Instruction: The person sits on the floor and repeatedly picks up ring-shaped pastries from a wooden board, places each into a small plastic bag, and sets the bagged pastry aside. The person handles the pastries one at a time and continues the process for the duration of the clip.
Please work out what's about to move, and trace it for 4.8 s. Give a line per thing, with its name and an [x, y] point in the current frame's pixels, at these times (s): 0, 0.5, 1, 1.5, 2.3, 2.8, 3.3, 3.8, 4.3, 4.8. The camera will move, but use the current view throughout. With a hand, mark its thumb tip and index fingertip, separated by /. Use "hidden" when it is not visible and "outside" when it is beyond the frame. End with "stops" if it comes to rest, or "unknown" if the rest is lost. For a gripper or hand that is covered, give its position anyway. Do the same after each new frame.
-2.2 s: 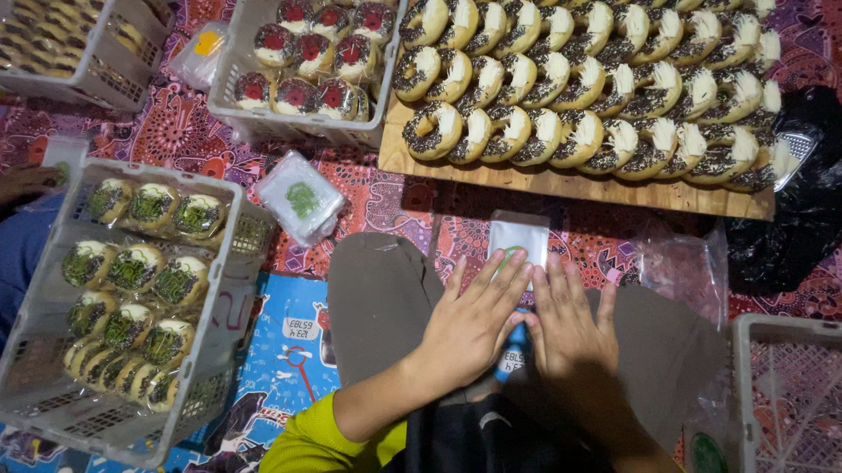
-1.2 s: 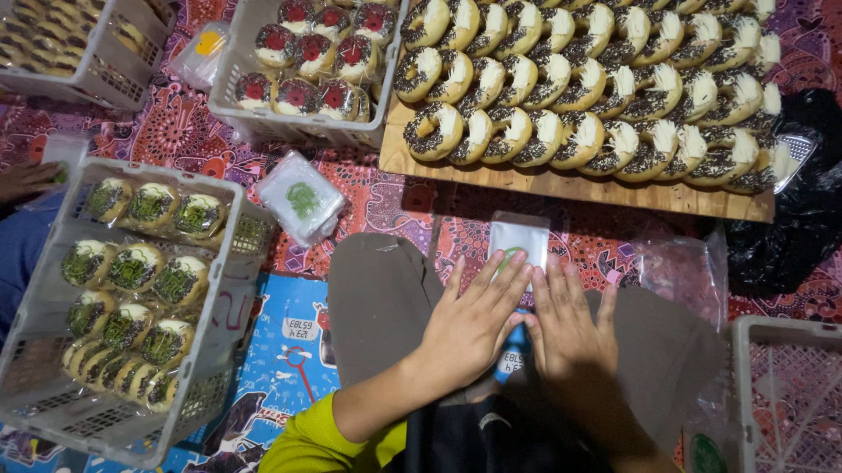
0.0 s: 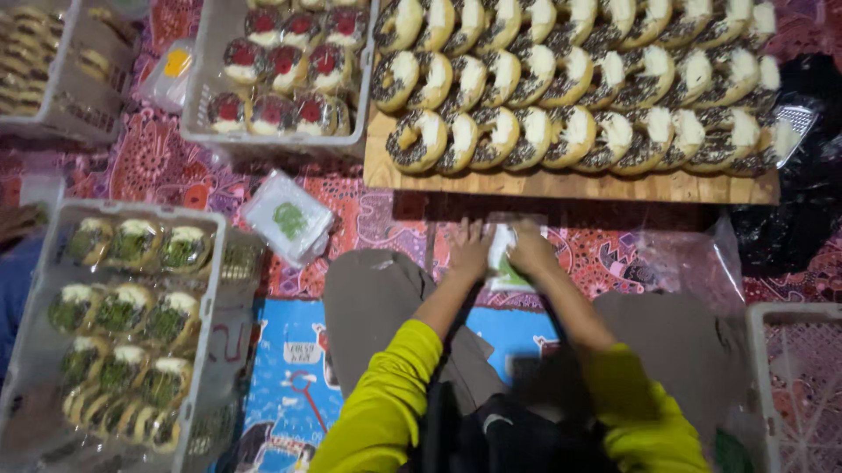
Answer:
ring pastry with cream and chocolate sprinkles: [417, 141] [417, 141] [417, 141] [417, 141] [417, 141] [417, 141] [417, 141] [450, 232] [470, 252] [456, 246]
small clear plastic bag with green logo: hidden hidden hidden hidden hidden [505, 261] [364, 241] [386, 229] [449, 234] [451, 240]
stack of plastic bags with green logo: [514, 256] [514, 256] [511, 255] [538, 238] [500, 265] stops
left hand: [498, 274]/[492, 223] [499, 282]/[491, 226] [495, 285]/[489, 229] [482, 227]/[478, 218] [490, 278]/[481, 225] [482, 265]/[471, 220] [348, 237]/[365, 223] [365, 228]/[385, 215] [440, 239]/[454, 227] [451, 249]/[467, 241]
right hand: [509, 246]/[512, 231] [503, 244]/[509, 233] [525, 256]/[538, 266] [515, 262]/[529, 250] [488, 252]/[490, 243] [487, 253]/[501, 258] [418, 219]/[434, 138] [454, 266]/[507, 177] [461, 286]/[534, 212] [476, 275]/[531, 215]

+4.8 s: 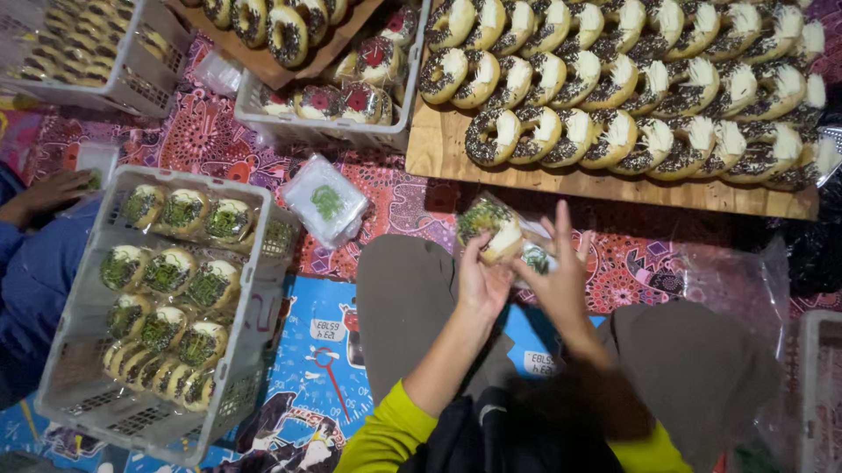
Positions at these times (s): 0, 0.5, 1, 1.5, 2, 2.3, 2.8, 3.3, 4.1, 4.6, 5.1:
ring pastry with cream and chocolate sprinkles: [491, 234] [535, 309] [513, 374] [415, 251] [429, 286] [607, 245] [617, 236] stops
ring pastry with cream and chocolate sprinkles: [492, 137] [492, 137] [492, 137] [492, 137] [492, 137] [492, 137] [492, 137] [492, 137] [530, 242] [482, 285] [455, 281]
small clear plastic bag with green logo: [488, 226] [535, 301] [515, 370] [411, 249] [429, 284] [607, 243] [617, 236] stops
small clear plastic bag with green logo: hidden [532, 255] [532, 255] [532, 255] [532, 255] [532, 255] [531, 259] [408, 211] [543, 231] [509, 275] [468, 265]
small metal grater with cheese block: [826, 151] [826, 151] [826, 151] [826, 151] [826, 151] [826, 151] [826, 151] [826, 151] [826, 151] [839, 146] [604, 119]
left hand: [485, 236]/[501, 230] [517, 264]/[530, 266] [537, 362]/[551, 364] [390, 276]/[396, 274] [412, 308]/[413, 297] [521, 285]/[509, 248] [524, 266]/[521, 222] [402, 218]/[422, 209] [517, 246]/[529, 240] [468, 290]/[483, 284] [442, 289]/[457, 278]
right hand: [511, 261]/[571, 206] [556, 275]/[550, 249] [530, 365]/[518, 350] [457, 265]/[452, 265] [461, 285]/[461, 274] [602, 246]/[622, 241] [509, 266]/[518, 267] [481, 191]/[514, 94] [565, 273]/[604, 226] [839, 174]/outside unknown

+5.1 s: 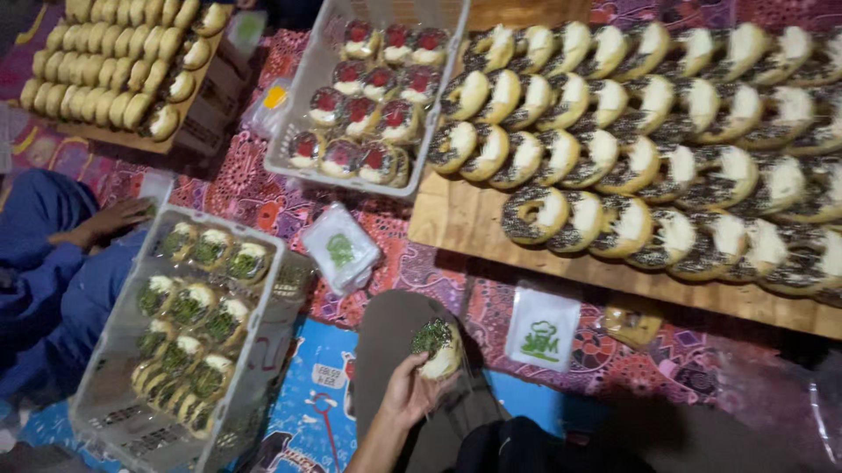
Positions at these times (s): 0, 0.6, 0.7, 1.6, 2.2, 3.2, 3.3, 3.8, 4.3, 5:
ring pastry with cream and chocolate sprinkles: [437, 348] [358, 316] [358, 313] [537, 442] outside [487, 447] [449, 430] [412, 352] [628, 319] [628, 319]
small clear plastic bag with green logo: [437, 348] [351, 316] [351, 312] [536, 442] outside [486, 448] [447, 431] [411, 353] [628, 319] [628, 319]
small clear plastic bag with green logo: [542, 328] [542, 328] [542, 328] [542, 328] [542, 328] [542, 328] [542, 328] [542, 328] [542, 328] [475, 320]
small metal grater with cheese block: [602, 192] [320, 145] [305, 143] [305, 143] hidden hidden hidden hidden hidden hidden
left hand: [425, 353]/[444, 341] [359, 324]/[376, 309] [356, 319]/[375, 306] [531, 387]/[538, 380] [537, 446]/[545, 438] [451, 392]/[503, 390] [437, 368]/[458, 369] [399, 365]/[399, 354] [521, 351]/[518, 296] [456, 293]/[479, 294]

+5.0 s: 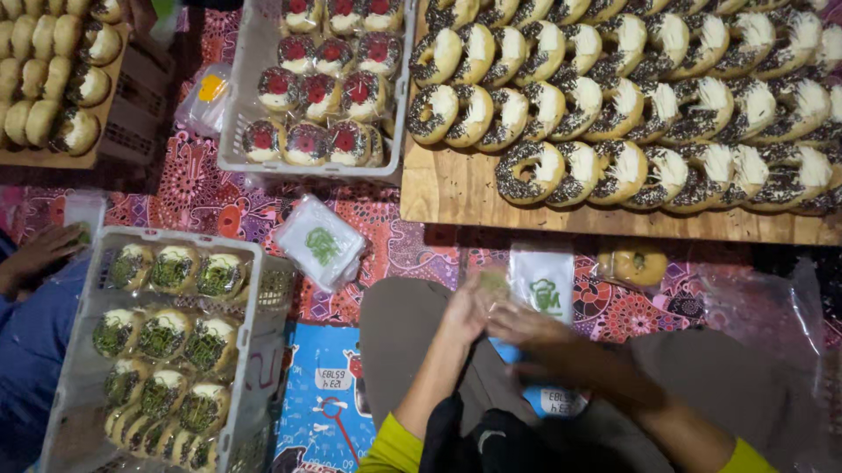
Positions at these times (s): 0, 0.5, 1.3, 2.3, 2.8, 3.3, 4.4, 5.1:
ring pastry with cream and chocolate sprinkles: [629, 269] [629, 269] [629, 269] [629, 269] [629, 269] [629, 269] [658, 268] outside
ring pastry with cream and chocolate sprinkles: [637, 261] [637, 261] [637, 261] [637, 261] [637, 261] [637, 261] [646, 259] outside
ring pastry with cream and chocolate sprinkles: [529, 172] [552, 234] [559, 281] [563, 421] [560, 397] [512, 393] [644, 251] outside
small clear plastic bag with green logo: [626, 271] [626, 271] [626, 271] [626, 271] [626, 271] [626, 271] [658, 268] outside
small clear plastic bag with green logo: [637, 261] [637, 261] [637, 261] [637, 261] [637, 261] [637, 261] [646, 259] outside
small clear plastic bag with green logo: [488, 289] [456, 251] [554, 276] [566, 414] [559, 392] [512, 391] [640, 251] outside
left hand: [463, 265]/[483, 263] [422, 239]/[452, 222] [541, 280]/[522, 254] [549, 383]/[561, 373] [547, 381]/[550, 371] [472, 341]/[507, 332] [621, 243]/[613, 247] [528, 303]/[530, 290]
right hand: [518, 344]/[502, 314] [552, 262]/[623, 172] [585, 303]/[597, 277] [661, 338]/[675, 329] [621, 342]/[604, 322] [518, 380]/[507, 345] [650, 255]/[644, 259] [833, 381]/outside

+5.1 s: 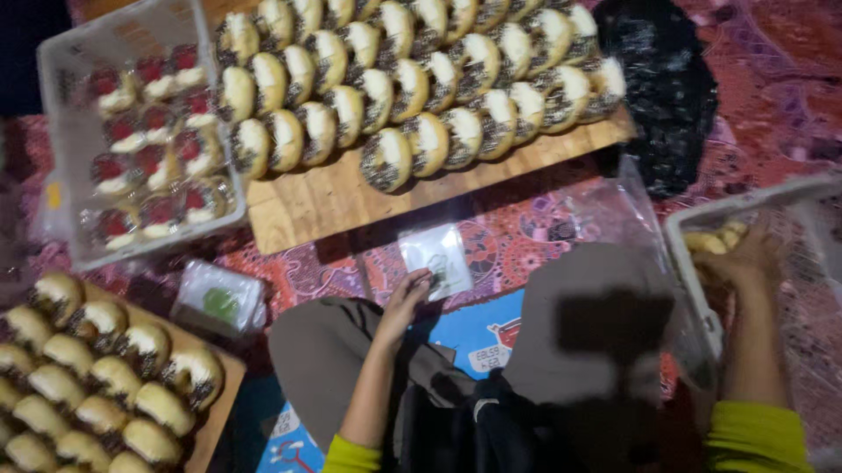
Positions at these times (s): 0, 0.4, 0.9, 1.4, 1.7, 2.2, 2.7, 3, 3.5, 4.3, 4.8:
ring pastry with cream and chocolate sprinkles: [387, 159] [387, 159] [387, 159] [387, 159] [387, 159] [397, 212] [406, 253] [398, 248] [403, 243] [356, 288] [324, 318]
small clear plastic bag with green logo: [437, 261] [437, 261] [445, 265] [358, 283] [337, 266] [337, 226] [354, 249] [377, 242] [389, 244] [346, 290] [318, 321]
left hand: [423, 286]/[426, 273] [411, 260]/[401, 248] [432, 283]/[413, 241] [339, 267]/[368, 254] [310, 263]/[345, 247] [318, 235]/[346, 216] [357, 240]/[377, 226] [375, 240]/[391, 229] [388, 248]/[390, 237] [424, 372]/[433, 359] [300, 340]/[299, 334]
right hand: [693, 256]/[776, 207] [523, 224]/[521, 220] [425, 261]/[425, 249] [403, 349]/[365, 302] [399, 319]/[364, 272] [404, 248]/[402, 150] [403, 284]/[447, 203] [397, 282]/[438, 186] [402, 267]/[404, 234] [484, 316]/[453, 292] [354, 301]/[349, 298]

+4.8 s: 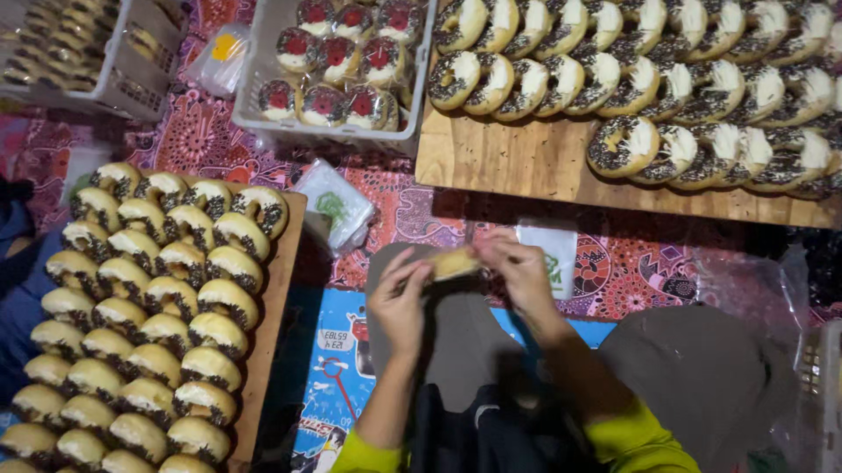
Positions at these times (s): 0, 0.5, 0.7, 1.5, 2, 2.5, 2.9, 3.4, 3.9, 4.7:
ring pastry with cream and chocolate sprinkles: [454, 264] [544, 247] [628, 233] [647, 229] stops
ring pastry with cream and chocolate sprinkles: [622, 147] [622, 147] [622, 147] [622, 147] [622, 239] [564, 224] [606, 280] [588, 340] [534, 330] [639, 235]
small clear plastic bag with green logo: [454, 264] [545, 246] [628, 233] [647, 229] stops
small clear plastic bag with green logo: [550, 261] [550, 261] [550, 261] [497, 236] [532, 203] [559, 214] [612, 276] [604, 334] [536, 331] [640, 235]
left hand: [424, 275]/[422, 269] [492, 295]/[471, 259] [536, 281]/[527, 226] [481, 219]/[508, 220] [498, 195]/[530, 183] [563, 216]/[571, 212] [595, 269]/[593, 233] [581, 320]/[591, 315] [502, 284]/[524, 281] [541, 280]/[523, 238]
right hand: [486, 261]/[477, 256] [562, 260]/[560, 257] [617, 233]/[631, 229] [572, 273]/[573, 224] [604, 264]/[727, 180] [595, 256]/[688, 191] [642, 237]/[634, 238] [694, 298]/[686, 274] [554, 296]/[537, 291] [646, 237]/[661, 230]

